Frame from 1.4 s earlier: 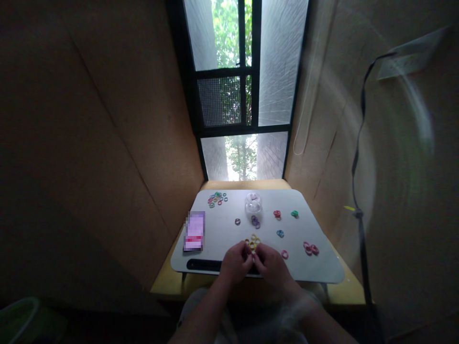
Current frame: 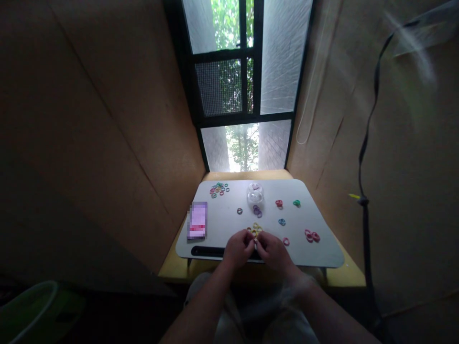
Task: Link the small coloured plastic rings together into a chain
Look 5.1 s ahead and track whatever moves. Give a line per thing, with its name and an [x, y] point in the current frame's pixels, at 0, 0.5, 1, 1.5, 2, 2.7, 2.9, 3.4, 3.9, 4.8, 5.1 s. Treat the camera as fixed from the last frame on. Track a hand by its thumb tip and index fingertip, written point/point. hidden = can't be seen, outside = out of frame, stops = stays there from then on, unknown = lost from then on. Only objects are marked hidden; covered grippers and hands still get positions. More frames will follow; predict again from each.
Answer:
left hand: [252, 241]/[252, 242] [253, 239]/[252, 239] [252, 239]/[252, 238] [252, 238]/[252, 239] [247, 232]/[246, 234] [237, 232]/[237, 230] [244, 239]/[248, 227] [248, 240]/[250, 222] [248, 241]/[250, 223] [246, 226]/[245, 225] [244, 222]/[244, 223]
right hand: [258, 241]/[259, 246] [258, 240]/[257, 243] [257, 238]/[258, 242] [257, 239]/[257, 242] [273, 229]/[271, 230] [261, 234]/[260, 222] [254, 238]/[255, 221] [252, 237]/[248, 221] [252, 238]/[248, 222] [249, 235]/[248, 222] [250, 232]/[249, 219]

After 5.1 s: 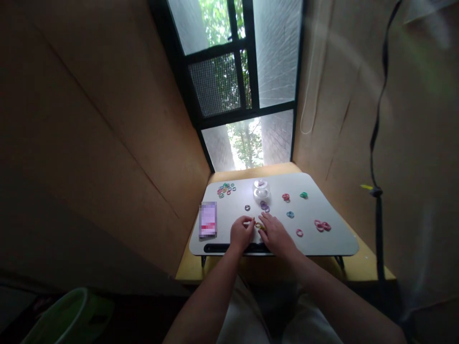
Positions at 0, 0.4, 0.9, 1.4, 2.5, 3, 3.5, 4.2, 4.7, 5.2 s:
left hand: [254, 220]/[254, 221] [260, 225]/[259, 225] [261, 228]/[260, 230] [261, 231]/[261, 231] [264, 233]/[267, 230] [264, 232]/[265, 231] [265, 232]/[266, 230] [262, 232]/[262, 231] [265, 233]/[266, 230] [265, 232]/[266, 230]
right hand: [261, 230]/[258, 217] [265, 227]/[260, 225] [268, 229]/[269, 231] [267, 230]/[266, 231] [268, 230]/[269, 233] [268, 230]/[266, 231] [266, 229]/[265, 231] [268, 230]/[269, 233] stops

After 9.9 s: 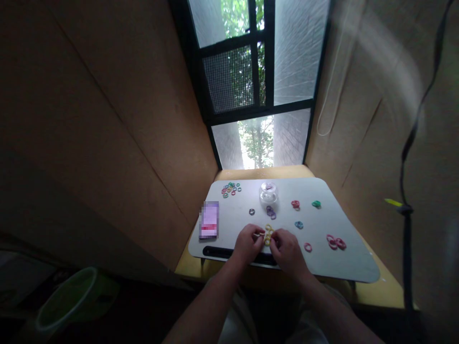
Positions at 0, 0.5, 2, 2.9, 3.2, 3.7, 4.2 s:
left hand: [261, 237]/[265, 234] [230, 198]/[232, 193] [264, 236]/[269, 232] [269, 238]/[271, 236] [267, 234]/[269, 235] [266, 230]/[268, 232] [269, 231]/[271, 232]
right hand: [273, 239]/[274, 242] [273, 236]/[274, 239] [272, 233]/[269, 234] stops

